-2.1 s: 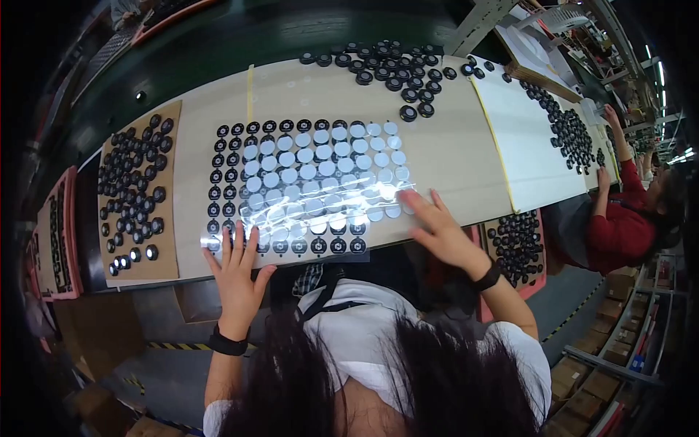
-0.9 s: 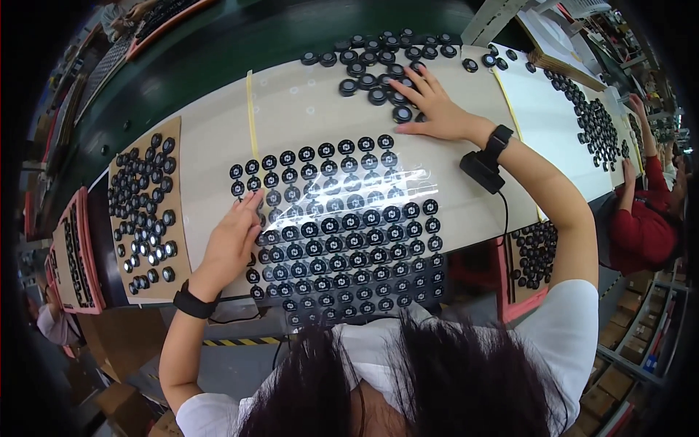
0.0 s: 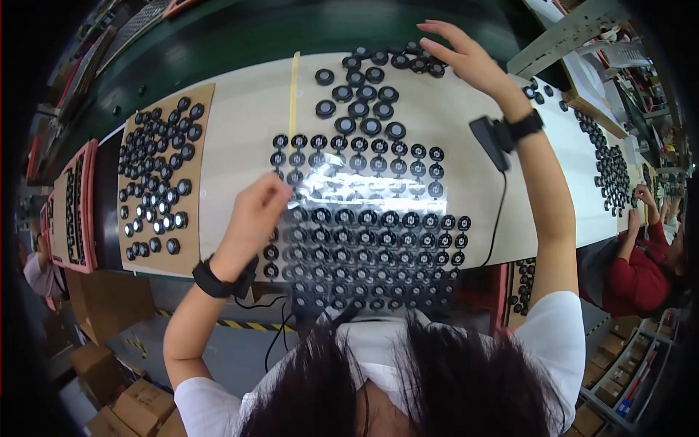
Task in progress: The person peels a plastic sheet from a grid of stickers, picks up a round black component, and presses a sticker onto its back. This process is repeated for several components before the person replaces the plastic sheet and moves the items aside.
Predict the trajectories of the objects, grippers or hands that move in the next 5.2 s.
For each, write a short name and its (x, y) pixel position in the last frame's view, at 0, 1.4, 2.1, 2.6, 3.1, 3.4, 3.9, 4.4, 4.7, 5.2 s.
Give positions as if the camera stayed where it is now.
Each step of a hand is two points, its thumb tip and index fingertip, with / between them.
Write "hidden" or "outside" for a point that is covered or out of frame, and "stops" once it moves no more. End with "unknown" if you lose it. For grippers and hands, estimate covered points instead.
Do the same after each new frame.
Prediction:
clear plastic sticker sheet: (369, 240) (377, 212) stops
round black component: (345, 126) (345, 126) (352, 124) (398, 128) (417, 130) (416, 125) (418, 140) (356, 56) (329, 26) (329, 26)
round black component: (343, 94) (343, 94) (343, 94) (343, 94) (343, 94) (343, 94) (343, 94) (343, 94) (347, 93) (353, 33)
round black logo sticker: hidden hidden hidden (421, 128) (407, 135) (405, 130) (402, 150) hidden hidden hidden
left hand: (287, 195)/(282, 192) (356, 177)/(337, 156) (355, 138)/(351, 109) (394, 154)/(397, 101) (405, 150)/(413, 106) (400, 145)/(405, 99) (387, 164)/(401, 124) (336, 56)/(339, 35) (350, 97)/(352, 79) (353, 41)/(358, 27)
right hand: (425, 47)/(420, 27) (396, 183)/(382, 148) (434, 145)/(445, 92) (451, 117)/(437, 36) (420, 114)/(427, 62) (417, 110)/(422, 63) (419, 129)/(437, 68) (436, 125)/(442, 97) (441, 126)/(441, 103) (441, 136)/(443, 116)

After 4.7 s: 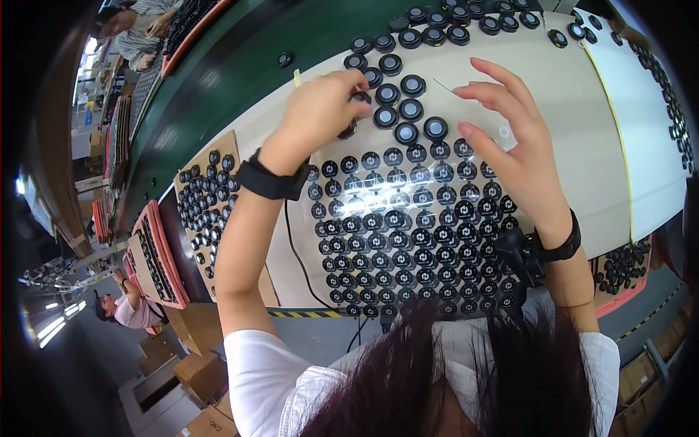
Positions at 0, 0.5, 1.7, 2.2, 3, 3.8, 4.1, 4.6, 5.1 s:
round black component: (359, 102) (337, 27) (193, 162) stops
round black component: (386, 117) (386, 117) (417, 149) (434, 165) (449, 165) (413, 163) (413, 177) (420, 199) (423, 210)
round black logo sticker: hidden hidden (474, 133) (437, 166) (474, 122) (490, 116) (476, 141) (430, 179) (412, 178)
left hand: (364, 105)/(360, 82) (344, 35)/(341, 16) (420, 162)/(419, 99) (425, 186)/(404, 144) (467, 183)/(441, 95) (416, 146)/(426, 120) (424, 175)/(431, 141) (438, 205)/(409, 151) (428, 194)/(392, 147)
right hand: (473, 125)/(464, 94) (477, 137)/(473, 109) (495, 111)/(503, 141) (449, 144)/(475, 169) (501, 110)/(506, 136) (513, 103)/(513, 122) (497, 121)/(504, 145) (445, 156)/(467, 178) (419, 164)/(446, 178)

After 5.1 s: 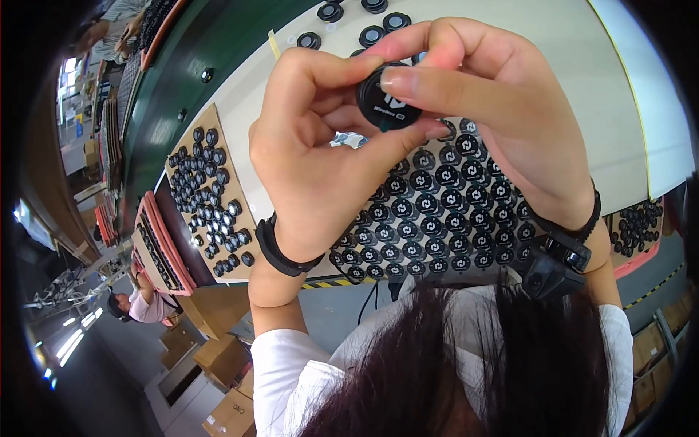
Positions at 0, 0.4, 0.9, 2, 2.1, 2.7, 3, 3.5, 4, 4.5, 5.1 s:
round black component: (390, 96) (370, 90) (369, 103) (154, 157) stops
round black component: (320, 74) (320, 74) (320, 74) (316, 59) (307, 70) (332, 147) (325, 157) (298, 175) (288, 172) (308, 138) (194, 95)
round black logo sticker: (392, 97) (374, 94) (367, 105) hidden hidden hidden hidden hidden hidden hidden hidden
round black logo sticker: hidden hidden hidden (393, 166) (378, 125) (339, 141) (332, 153) (338, 140) (320, 139) (335, 117) hidden
left hand: (421, 126)/(367, 69) (407, 117)/(343, 67) (395, 120)/(345, 72) (333, 75)/(321, 50) (321, 85)/(312, 53) (371, 163)/(318, 111) (379, 165)/(316, 106) (383, 163)/(323, 102) (363, 155)/(298, 106) (352, 143)/(325, 99) (305, 36)/(294, 9)
right hand: (400, 79)/(436, 94) (386, 84)/(389, 82) (371, 75)/(392, 68) (392, 155)/(404, 152) (389, 117)/(403, 120) (343, 106)/(366, 105) (341, 118)/(377, 129) (338, 116)/(367, 124) (305, 114)/(331, 118) (350, 91)/(365, 31) (375, 161)/(381, 153)

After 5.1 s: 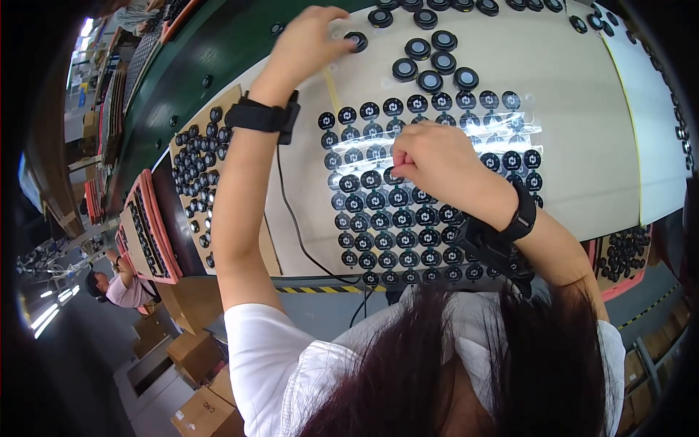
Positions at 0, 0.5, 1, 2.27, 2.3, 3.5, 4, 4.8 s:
round black component: (355, 43) (346, 46) (387, 113) (357, 45) (330, 32) (231, 79) stops
round black component: (405, 69) (405, 69) (405, 69) (405, 69) (404, 69) (370, 88) (412, 128) (397, 129)
round black logo sticker: (394, 176) (394, 189) (394, 112) (357, 45) (357, 45) hidden hidden hidden
round black logo sticker: hidden hidden hidden hidden hidden (461, 97) (420, 136) (398, 129)
left hand: (342, 38)/(336, 9) (350, 54)/(350, 35) (401, 145)/(373, 70) (348, 80)/(350, 47) (309, 49)/(309, 22) (384, 114)/(376, 62) (421, 160)/(391, 100) (409, 150)/(369, 95)
right hand: (397, 167)/(404, 160) (396, 184)/(405, 174) (419, 103)/(435, 106) (397, 114)/(408, 98) (385, 132)/(391, 112) (457, 99)/(460, 95) (423, 103)/(433, 121) (410, 134)/(413, 122)

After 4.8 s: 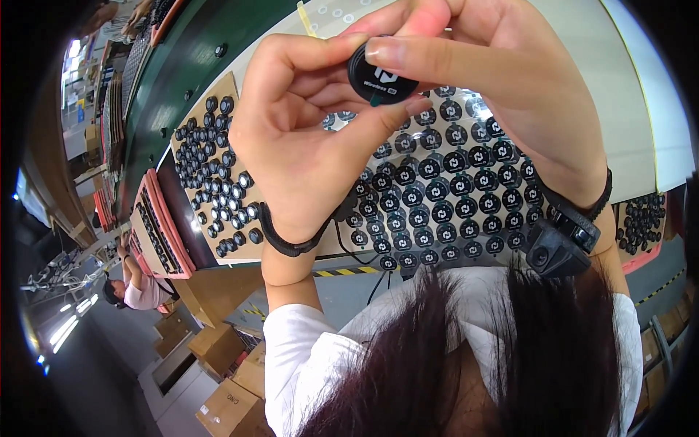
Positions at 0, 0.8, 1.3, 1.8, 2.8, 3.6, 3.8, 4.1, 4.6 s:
round black component: (382, 72) (289, 15) (268, 6) (268, 6) (268, 6) hidden hidden hidden hidden
round black component: (433, 37) (433, 37) (435, 40) (324, 36) (383, 81) outside (276, 5) (229, 41) (229, 41)
round black component: (405, 12) (405, 12) (405, 12) (405, 12) (405, 12) (405, 12) (405, 12) (422, 11) (478, 22)
round black logo sticker: hidden hidden hidden (415, 39) (395, 79) hidden hidden hidden hidden
left hand: (404, 101)/(352, 45) outside (441, 58)/(440, 27) (356, 73)/(328, 13) (408, 107)/(335, 28) outside (278, 6)/outside (426, 34)/(417, 6) (478, 52)/(463, 17)
right hand: (390, 67)/(395, 59) (356, 159)/(357, 147) (347, 166)/(355, 155) (409, 41)/(403, 41) (404, 26)/(431, 42) (506, 48)/(511, 34) (505, 100)/(505, 86) (492, 121)/(500, 109) (500, 126)/(513, 120)

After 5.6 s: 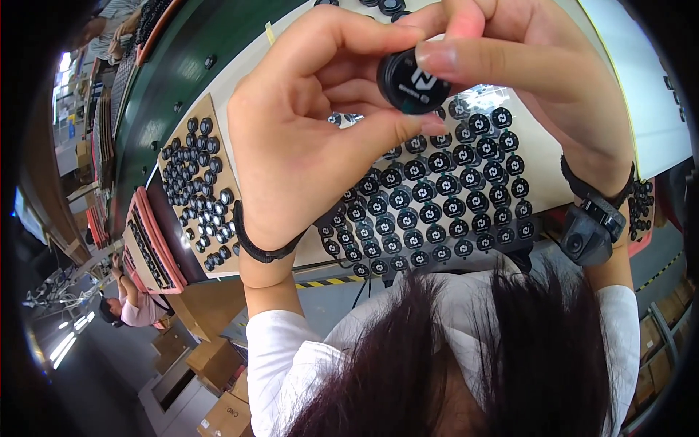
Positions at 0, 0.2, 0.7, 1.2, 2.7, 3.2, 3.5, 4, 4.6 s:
round black component: (413, 80) (421, 80) (399, 67) (275, 19) (210, 50) (210, 50) (210, 50) (210, 50) hidden
round black component: hidden hidden hidden hidden (417, 68) (402, 67) (384, 72) (402, 112) (252, 23)
round black logo sticker: (422, 80) (422, 81) (400, 67) (274, 19) hidden hidden hidden hidden hidden
round black logo sticker: hidden hidden hidden hidden (435, 65) (418, 61) (395, 69) (409, 109) hidden
left hand: (411, 110)/(381, 35) (414, 108)/(382, 32) (413, 103)/(383, 27) (281, 29)/(279, 9) (428, 103)/(406, 21) (430, 102)/(392, 21) (412, 105)/(364, 31) (399, 128)/(382, 61) (316, 30)/(302, 7)
right hand: (431, 50)/(443, 58) (431, 57)/(446, 61) (402, 82)/(422, 69) (482, 115)/(474, 84) (428, 39)/(438, 45) (414, 30)/(432, 45) (388, 46)/(416, 56) (425, 77)/(423, 41) (503, 115)/(506, 105)

